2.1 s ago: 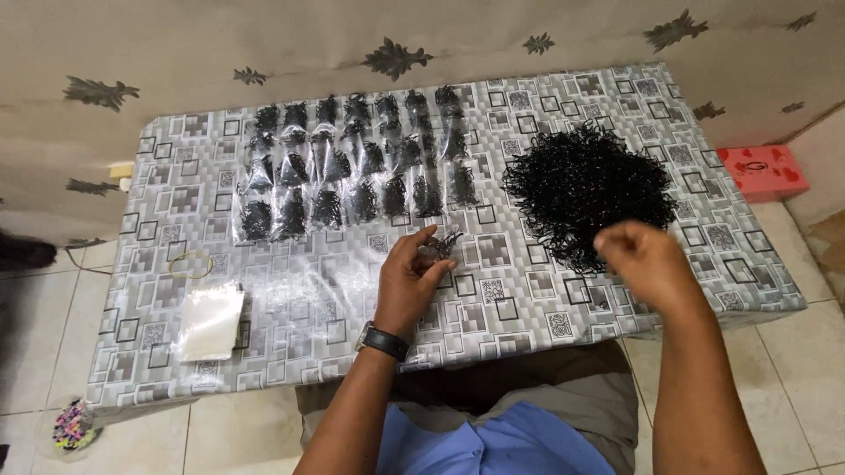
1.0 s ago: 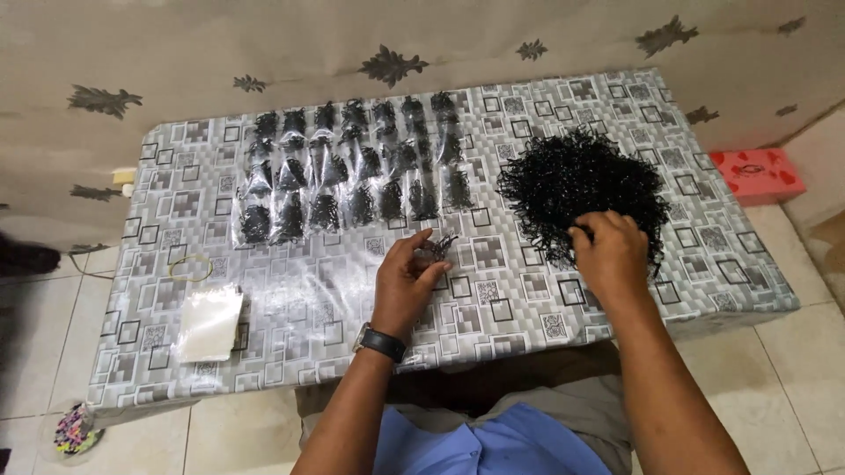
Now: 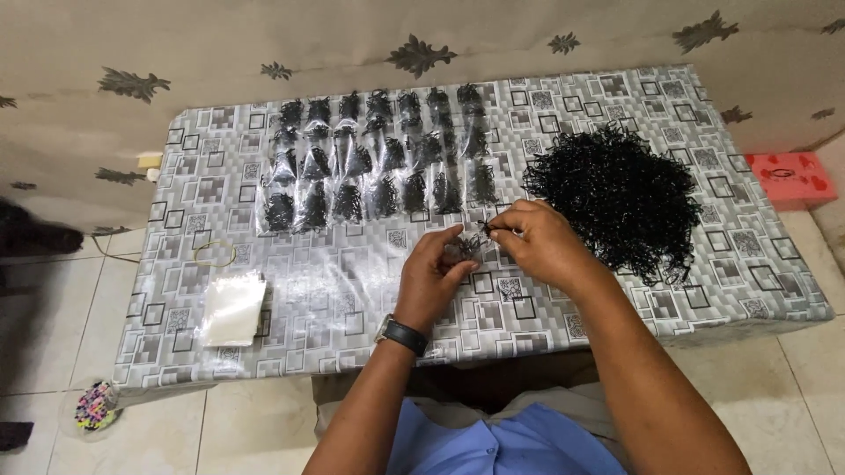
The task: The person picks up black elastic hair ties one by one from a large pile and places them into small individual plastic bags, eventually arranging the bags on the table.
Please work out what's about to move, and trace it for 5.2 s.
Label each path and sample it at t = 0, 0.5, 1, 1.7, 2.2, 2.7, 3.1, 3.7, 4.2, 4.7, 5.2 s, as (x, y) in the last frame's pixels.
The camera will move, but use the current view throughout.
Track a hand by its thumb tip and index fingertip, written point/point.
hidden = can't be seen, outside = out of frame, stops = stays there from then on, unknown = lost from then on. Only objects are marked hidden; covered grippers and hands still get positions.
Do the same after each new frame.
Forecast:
right hand: (500, 237)/(493, 231) (499, 237)/(492, 236) (497, 238)/(488, 230) (516, 253)/(508, 241) (579, 232)/(589, 216) (512, 270)/(527, 241) (593, 238)/(600, 224) (556, 215)/(560, 205) (598, 214)/(601, 201) (588, 221)/(585, 211) (488, 230)/(486, 219)

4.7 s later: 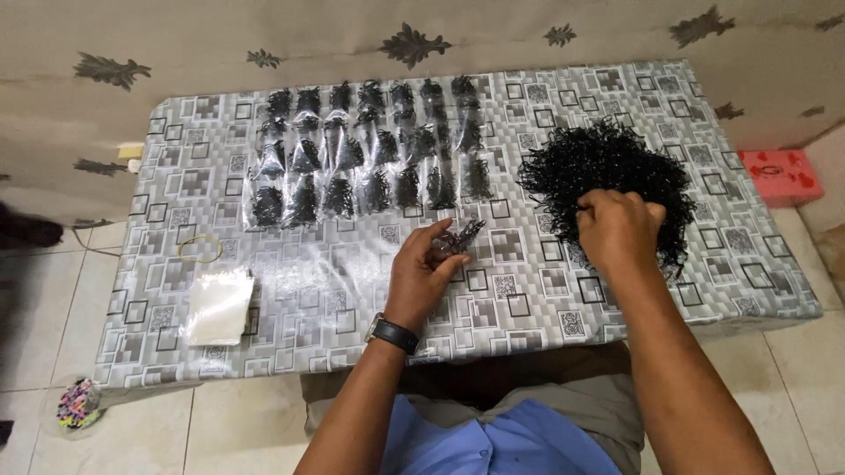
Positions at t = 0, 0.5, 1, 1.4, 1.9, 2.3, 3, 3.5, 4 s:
black elastic hair tie: hidden hidden hidden hidden hidden (522, 222) (469, 232) (461, 231) hidden
left hand: (468, 259)/(449, 218) (470, 262)/(453, 220) (477, 266)/(454, 216) (467, 265)/(447, 217) (459, 254)/(455, 234) (463, 266)/(453, 237) (469, 268)/(462, 235) (468, 264)/(461, 229) (467, 269)/(464, 241)
right hand: (585, 216)/(582, 207) (485, 226)/(483, 215) (478, 246)/(470, 227) (521, 238)/(523, 210) (572, 224)/(569, 215) (531, 232)/(527, 216) (478, 235)/(469, 219) (471, 237)/(464, 230) (471, 253)/(459, 231)

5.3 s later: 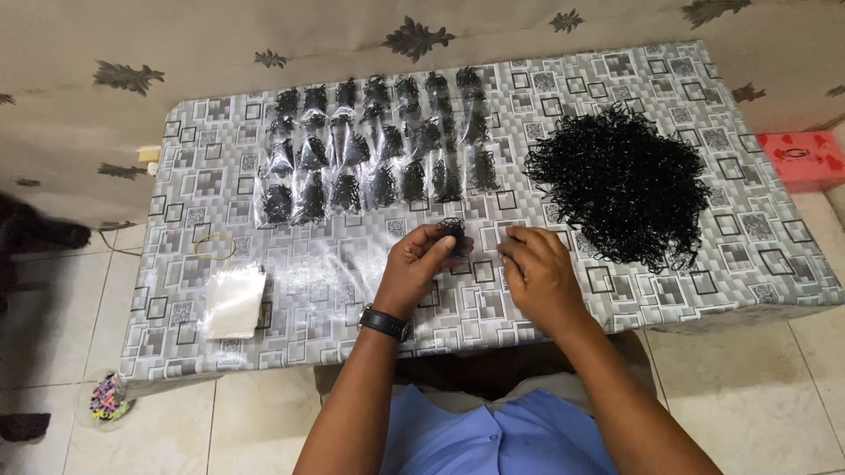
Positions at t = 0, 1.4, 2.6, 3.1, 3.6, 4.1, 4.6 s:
small clear plastic bag of black hair ties: (450, 235) (439, 126) (431, 133) stops
left hand: (453, 238)/(456, 229) (429, 114)/(431, 105) (463, 284)/(466, 266) (458, 291)/(460, 281) stops
right hand: (508, 258)/(502, 251) (509, 287)/(504, 269) (493, 262)/(494, 221) (517, 211)/(525, 179) (580, 201)/(567, 192) (595, 207)/(599, 191) (625, 233)/(641, 200)

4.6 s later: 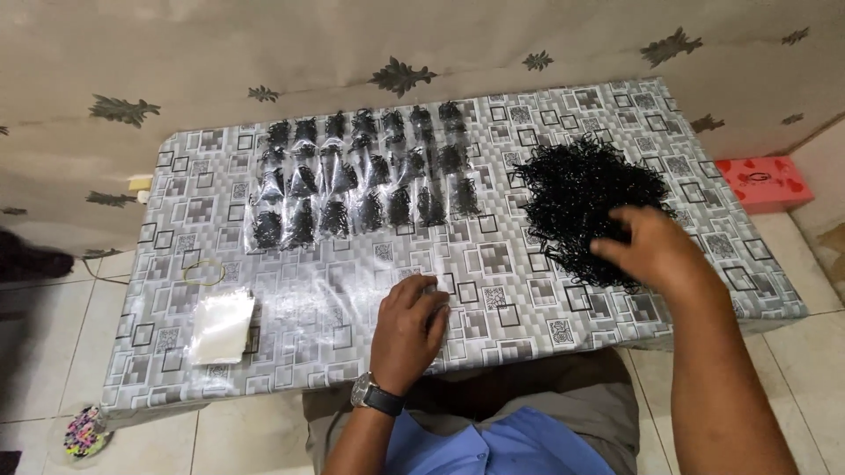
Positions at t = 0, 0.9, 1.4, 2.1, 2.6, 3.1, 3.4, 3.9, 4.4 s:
right hand: (598, 253)/(612, 222) (557, 216)/(552, 201) (580, 211)/(580, 195) (580, 257)/(569, 244) (559, 231)/(564, 214) (599, 224)/(600, 213) (542, 215)/(548, 195) (581, 194)/(579, 189) (597, 196)/(588, 181)

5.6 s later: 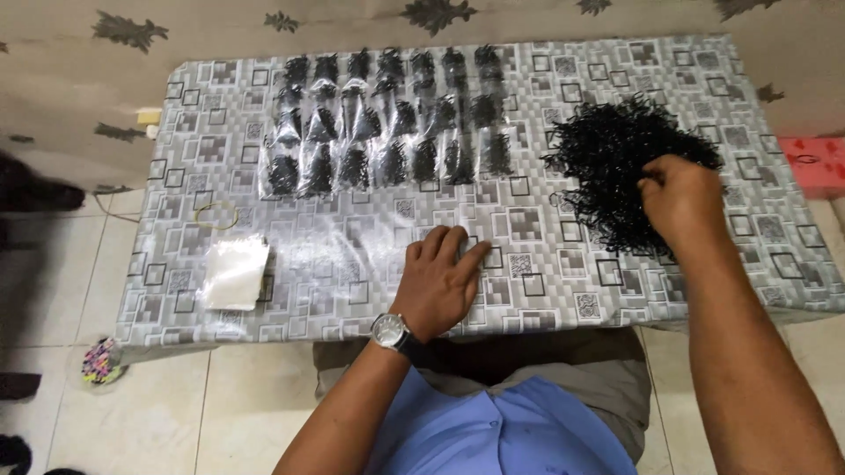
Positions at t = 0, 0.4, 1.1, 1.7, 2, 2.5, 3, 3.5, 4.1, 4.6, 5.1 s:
small empty clear plastic bag: hidden hidden hidden hidden hidden hidden hidden (236, 261) (238, 267) (227, 243) (474, 253)
left hand: (474, 274)/(485, 246) (475, 273)/(484, 245) (477, 274)/(482, 246) (477, 274)/(480, 246) (476, 273)/(479, 246) (474, 272)/(477, 255) (300, 279)/(272, 257) (261, 278)/(256, 269) (247, 266)/(242, 276) (211, 250)/(199, 245) (474, 244)/(471, 235)
right hand: (644, 185)/(642, 173) (643, 158)/(648, 161) (656, 200)/(667, 183) (667, 161)/(669, 146) (647, 166)/(662, 137) (641, 172)/(639, 148) (607, 206)/(613, 186) (629, 219)/(624, 203) (649, 192)/(650, 169) (603, 199)/(603, 189) (592, 222)/(589, 204)

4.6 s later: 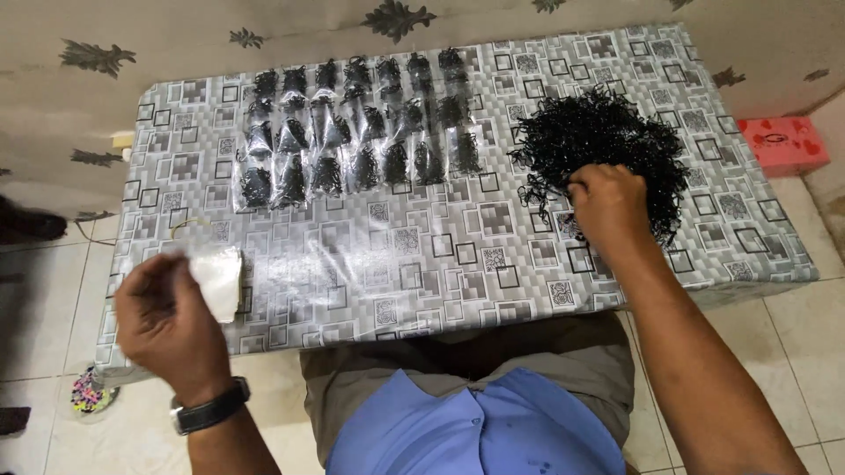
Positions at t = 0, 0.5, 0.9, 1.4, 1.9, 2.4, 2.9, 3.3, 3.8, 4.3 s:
small empty clear plastic bag: (195, 253) (444, 247) (459, 243) (465, 238) (468, 242) (469, 244) (470, 241) (458, 238) (459, 247) (468, 251)
left hand: (180, 262)/(167, 257) (444, 238)/(441, 230) (462, 245)/(454, 227) (468, 248)/(452, 223) (472, 253)/(463, 229) (456, 240)/(453, 229) (453, 240)/(448, 226) (456, 249)/(446, 214) (445, 243)/(442, 207) (469, 257)/(471, 223)
right hand: (570, 187)/(569, 177) (556, 208)/(553, 191) (471, 229)/(466, 232) (481, 236)/(471, 228) (479, 243)/(482, 226) (484, 232)/(493, 233) (486, 236)/(494, 218) (476, 246)/(471, 230) (469, 264)/(450, 249) (474, 261)/(457, 241)

